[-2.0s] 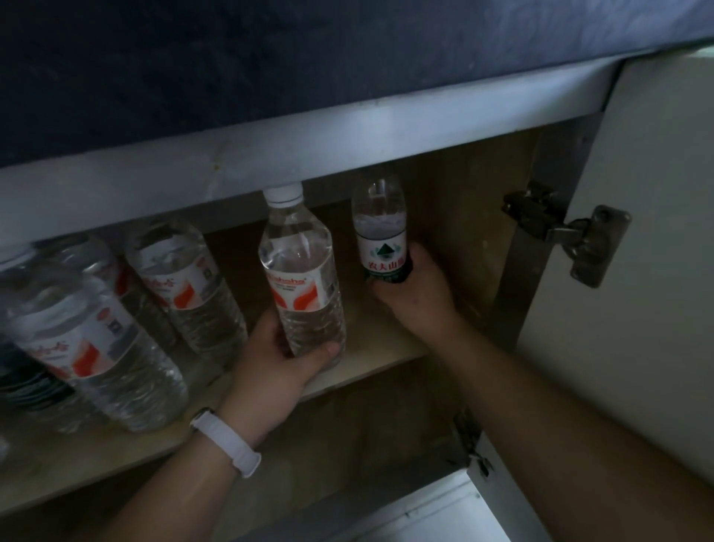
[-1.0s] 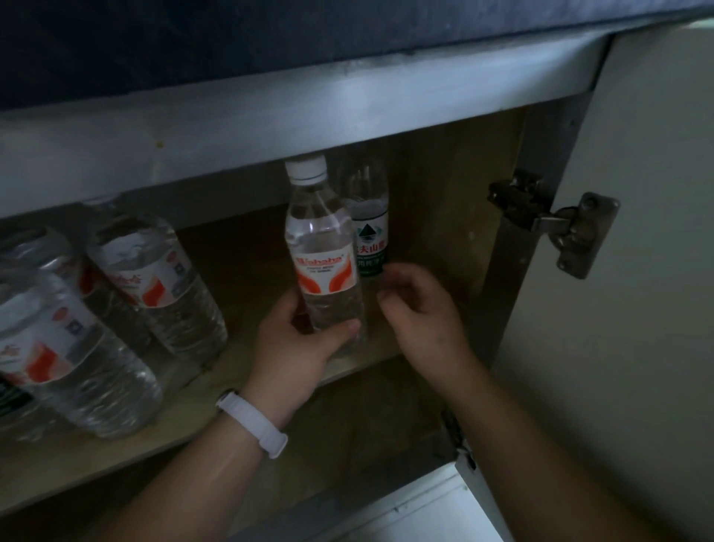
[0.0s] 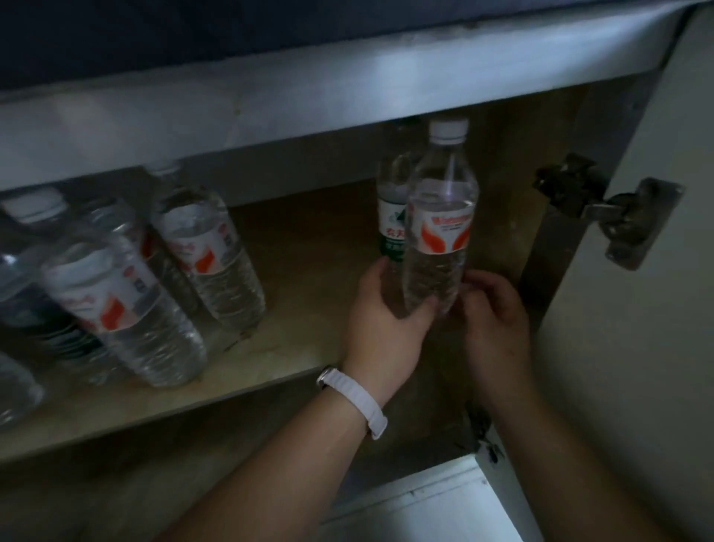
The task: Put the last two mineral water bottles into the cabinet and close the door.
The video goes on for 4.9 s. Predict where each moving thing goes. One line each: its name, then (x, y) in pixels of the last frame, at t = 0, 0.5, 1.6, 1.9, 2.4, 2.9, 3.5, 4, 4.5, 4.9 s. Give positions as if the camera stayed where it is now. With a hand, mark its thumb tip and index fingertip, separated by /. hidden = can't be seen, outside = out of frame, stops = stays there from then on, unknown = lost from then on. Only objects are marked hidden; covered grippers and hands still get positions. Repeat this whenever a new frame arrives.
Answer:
water bottle with red and white label: (205, 248) (205, 248) (315, 213) (318, 214) (314, 210) (307, 211) stops
water bottle with red and white label: (114, 296) (114, 296) (213, 262) (256, 247) (265, 254) (276, 254) (329, 247) (335, 254) stops
water bottle with red and white label: (139, 240) (139, 240) (139, 240) (139, 240) (139, 240) (139, 240) (139, 240) (139, 240) (139, 240) (107, 251)
water bottle with dark green label: (45, 318) (45, 318) (45, 318) (45, 318) (45, 318) (45, 318) (45, 318) (45, 318) outside outside
left hand: (441, 291)/(407, 253) (154, 379)/(100, 360) (258, 319)/(210, 290) (299, 296)/(257, 280) (306, 311)/(264, 273) (308, 315)/(274, 265) (359, 307)/(320, 261) (106, 376)/(57, 346) (77, 348)/(19, 317) (92, 342)/(50, 312)
right hand: (467, 284)/(461, 271) (280, 323)/(293, 283) (296, 245)/(321, 215) (292, 248)/(315, 214) (295, 251)/(322, 220) (317, 254)/(335, 222) (359, 278)/(349, 266) (291, 340)/(279, 330) (120, 307)/(146, 264) (115, 313)/(156, 265)

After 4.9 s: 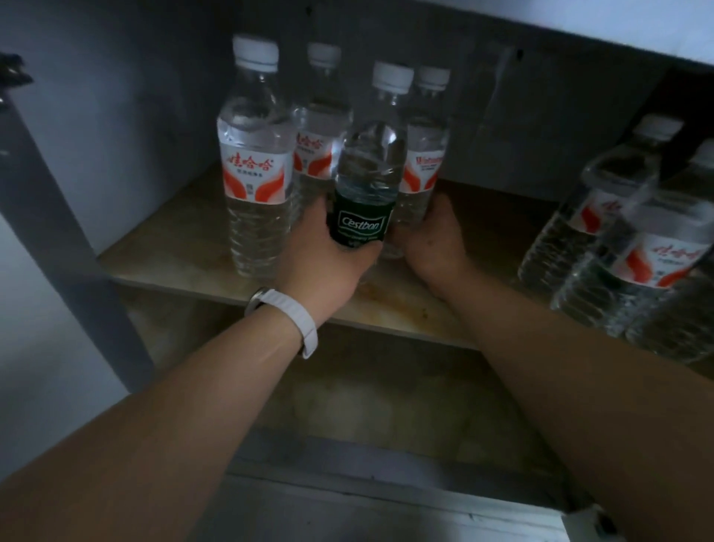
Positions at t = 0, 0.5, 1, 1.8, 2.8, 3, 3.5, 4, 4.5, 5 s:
water bottle with red and white label: (419, 165) (500, 184) (517, 186) stops
water bottle with dark green label: (368, 179) (439, 203) (476, 204) (572, 231) (576, 240) stops
water bottle with red and white label: (318, 140) (318, 140) (318, 140) (318, 140) (318, 140) (321, 148) (327, 146) (422, 168) (445, 171) (458, 175)
water bottle with red and white label: (257, 162) (257, 162) (257, 162) (257, 162) (258, 167) (259, 166) (255, 166) (364, 188) (390, 195) (426, 203)
left hand: (382, 238)/(355, 196) (449, 266)/(420, 225) (487, 266)/(454, 224) (550, 292)/(546, 255) (296, 217)/(244, 181) (292, 220)/(247, 191) (284, 221)/(249, 198) (383, 246)/(352, 215) (405, 249)/(371, 214) (430, 256)/(402, 228)
right hand: (377, 222)/(413, 196) (459, 234)/(503, 221) (466, 234)/(509, 223) (551, 299)/(567, 263) (325, 213)/(355, 176) (296, 197)/(334, 167) (294, 187)/(340, 174) (376, 203)/(422, 191) (391, 202)/(433, 193) (439, 261)/(452, 236)

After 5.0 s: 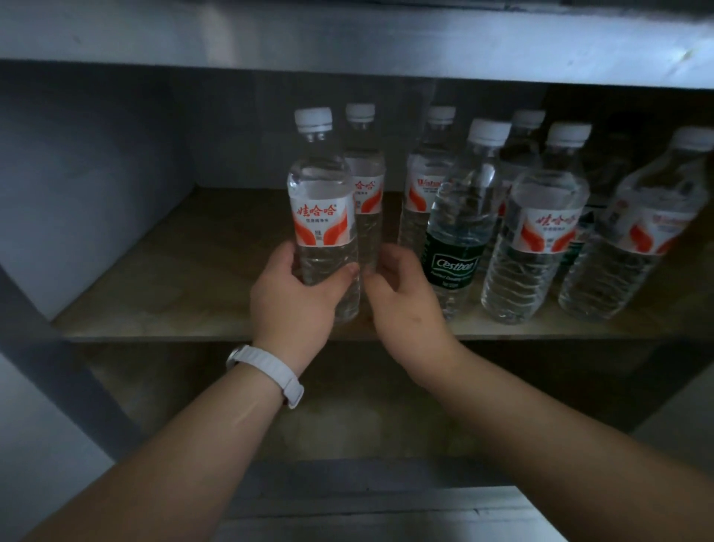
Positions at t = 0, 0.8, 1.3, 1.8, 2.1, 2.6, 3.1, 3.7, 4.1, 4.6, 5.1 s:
water bottle with red and white label: (324, 217) (376, 216) (376, 216) (376, 216) (376, 216) (376, 216) (376, 216) (376, 216) hidden hidden hidden
pale green cabinet door: (39, 447) (39, 447) (39, 447) (39, 447) (39, 447) outside outside outside outside (179, 366) (140, 363)
pale green cabinet door: (681, 419) (681, 419) (681, 419) (681, 419) (681, 419) outside outside outside outside (617, 356) (621, 345)
left hand: (352, 263)/(325, 242) (379, 295)/(352, 263) (382, 445)/(349, 363) unknown
right hand: (362, 265)/(374, 241) (392, 325)/(397, 290) (511, 407)/(489, 369) unknown

